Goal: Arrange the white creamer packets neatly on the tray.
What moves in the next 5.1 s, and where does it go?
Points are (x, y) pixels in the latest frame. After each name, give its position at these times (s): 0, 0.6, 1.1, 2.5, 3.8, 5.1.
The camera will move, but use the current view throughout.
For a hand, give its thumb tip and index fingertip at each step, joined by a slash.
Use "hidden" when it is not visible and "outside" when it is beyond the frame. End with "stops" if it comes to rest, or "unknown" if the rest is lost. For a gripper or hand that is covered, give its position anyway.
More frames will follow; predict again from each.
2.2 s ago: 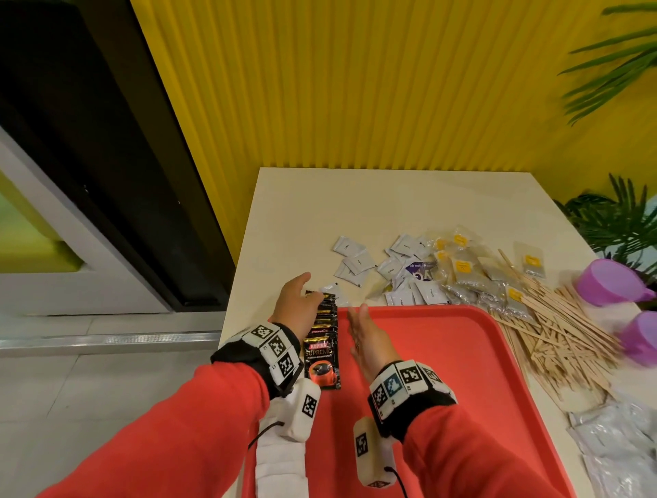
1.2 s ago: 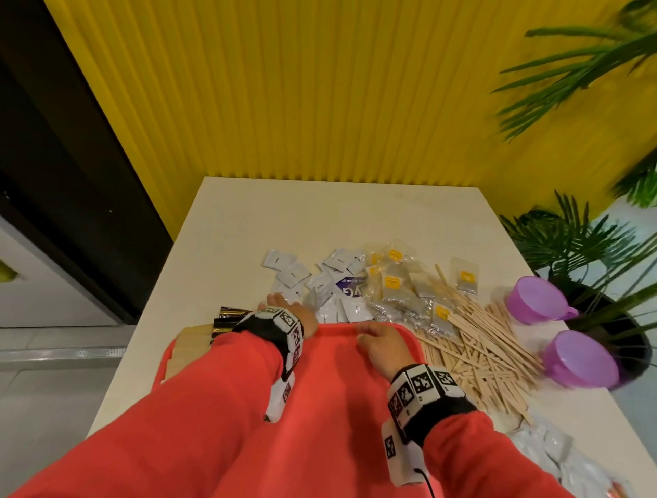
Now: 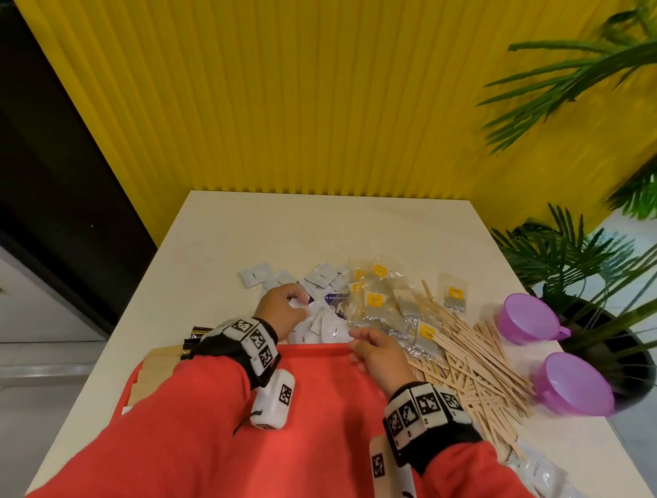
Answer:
bunch of white creamer packets: (311, 320) (350, 336) (375, 343) (379, 354) (386, 367) (365, 360)
left hand: (305, 310)/(307, 303) (358, 309)/(351, 292) (298, 296)/(276, 265) (289, 298)/(299, 293) (333, 358)/(341, 335) (341, 360)/(342, 357)
right hand: (351, 341)/(346, 331) (338, 334)/(341, 313) (367, 345)/(369, 328) (369, 356)/(371, 338) (385, 368)/(379, 353) (377, 364)/(371, 350)

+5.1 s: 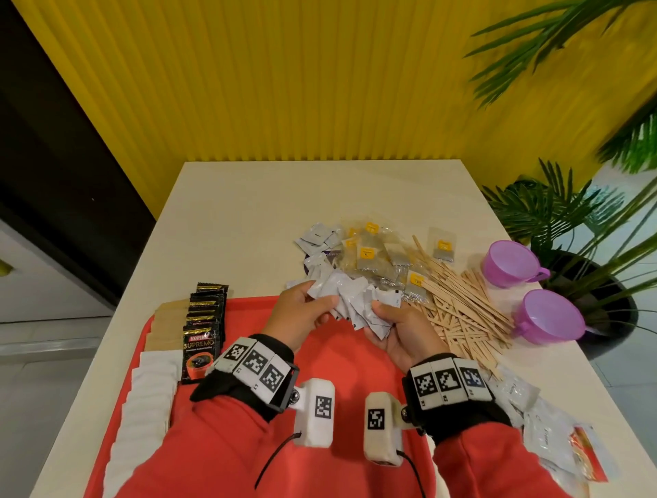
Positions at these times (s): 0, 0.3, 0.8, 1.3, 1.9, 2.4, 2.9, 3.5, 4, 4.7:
bunch of white creamer packets: (357, 301) (353, 300) (352, 311) (353, 308) (351, 311) (338, 316) (350, 307) (348, 309) (339, 316) (340, 305)
left hand: (335, 301)/(335, 296) (335, 299)/(341, 299) (342, 295)/(350, 295) (347, 314)/(341, 296) (341, 308)/(340, 299) (337, 305)/(341, 305) (334, 301)/(335, 285) (340, 305)/(340, 290) (349, 315)/(355, 314) (344, 326)/(350, 302)
right hand: (368, 303)/(362, 292) (359, 303)/(350, 286) (351, 308)/(342, 294) (355, 309)/(351, 293) (358, 312)/(358, 292) (356, 325)/(347, 313) (358, 308)/(356, 300) (353, 316)/(354, 303) (348, 320)/(351, 300) (358, 298)/(362, 296)

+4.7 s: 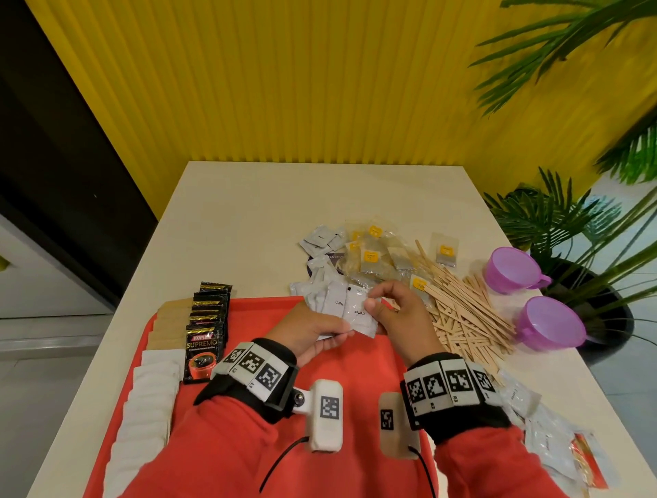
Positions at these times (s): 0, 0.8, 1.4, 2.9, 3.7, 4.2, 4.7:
bunch of white creamer packets: (346, 307) (338, 310) (341, 312) (350, 311) (383, 313) (378, 300) (372, 309)
left hand: (349, 328)/(356, 304) (337, 303)/(340, 296) (355, 355)/(367, 326) (325, 312)/(339, 295) (318, 273)/(311, 281) (328, 277)/(318, 284) (344, 294)/(328, 294)
right hand: (363, 300)/(368, 299) (362, 299)/(358, 310) (341, 320)/(327, 310) (343, 334)/(334, 318) (372, 327)/(364, 304) (369, 316)/(353, 284) (369, 328)/(363, 313)

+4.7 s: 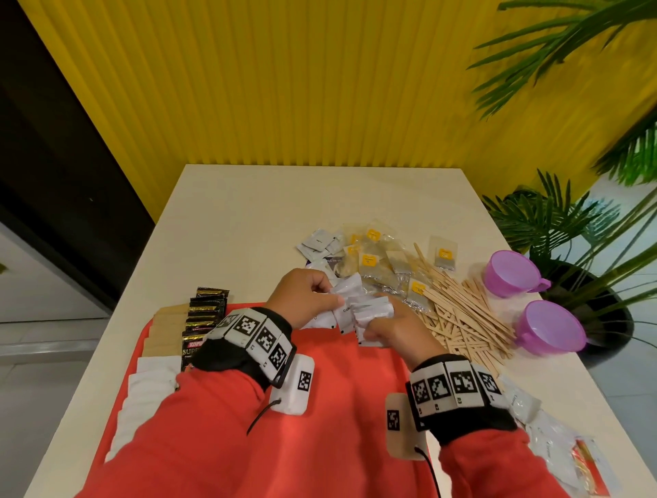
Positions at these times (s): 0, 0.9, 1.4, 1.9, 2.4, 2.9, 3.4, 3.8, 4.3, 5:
bunch of white creamer packets: (370, 315) (380, 313) (380, 291) (355, 307) (354, 316) (388, 300) (370, 313) (394, 310) (370, 310) (365, 323)
left hand: (342, 299)/(325, 300) (327, 291)/(314, 298) (325, 295)/(324, 297) (338, 275)/(318, 291) (337, 286)/(320, 297) (331, 295)/(323, 304) (348, 300)/(345, 305) (327, 291)/(333, 284) (339, 305)/(342, 298) (338, 315)/(340, 299)
right hand: (367, 334)/(361, 319) (380, 331)/(364, 304) (379, 312)/(373, 289) (360, 317)/(350, 298) (363, 331)/(349, 312) (394, 325)/(379, 306) (376, 333)/(366, 312) (396, 327)/(380, 295) (381, 336)/(358, 307) (378, 345)/(363, 327)

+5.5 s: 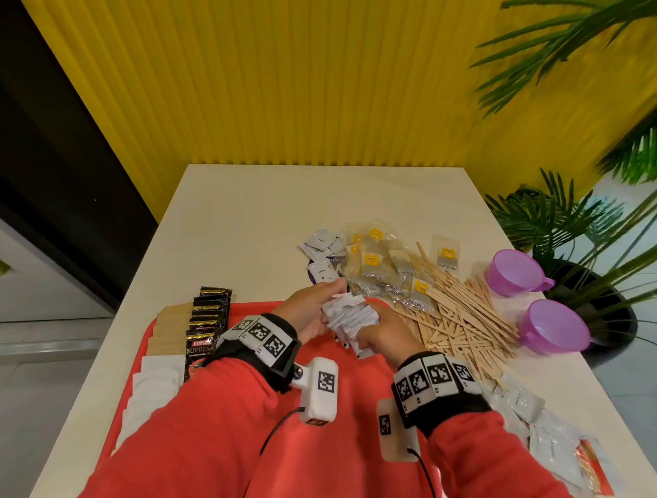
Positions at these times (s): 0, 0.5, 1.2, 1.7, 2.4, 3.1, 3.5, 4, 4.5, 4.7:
bunch of white creamer packets: (350, 319) (340, 310) (346, 318) (312, 330) (208, 387) (201, 393) (189, 403) (185, 414) stops
left hand: (346, 282)/(350, 290) (354, 339)/(343, 299) (352, 337)/(352, 302) (317, 343)/(316, 323) (186, 401)/(208, 366) (185, 412)/(196, 339) (163, 341)/(194, 350) (166, 342)/(200, 350) (167, 335)/(194, 341) (169, 331)/(195, 338)
right hand: (360, 344)/(342, 321) (329, 330)/(352, 290) (334, 344)/(365, 293) (310, 346)/(307, 319) (204, 412)/(211, 369) (205, 418)/(233, 353) (214, 355)/(197, 367) (215, 347)/(184, 361) (215, 342)/(197, 349) (212, 342)/(181, 352)

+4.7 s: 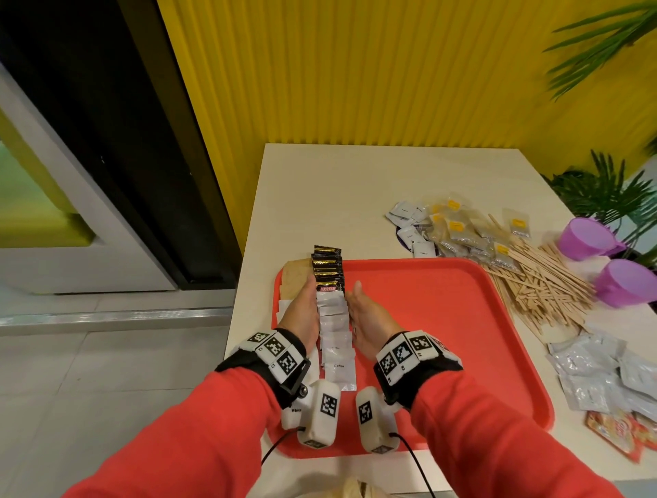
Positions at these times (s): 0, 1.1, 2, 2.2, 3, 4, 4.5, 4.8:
left hand: (316, 274)/(343, 278) (318, 290)/(344, 292) (326, 302)/(341, 305) (320, 301)/(344, 309) (317, 280)/(342, 291) (316, 269)/(335, 274) (323, 279)/(344, 292) unknown
right hand: (355, 282)/(326, 291) (354, 294)/(323, 303) (350, 302)/(321, 315) (355, 301)/(324, 314) (353, 286)/(328, 294) (357, 267)/(339, 273) (354, 284)/(335, 293) (334, 354)/(359, 317)

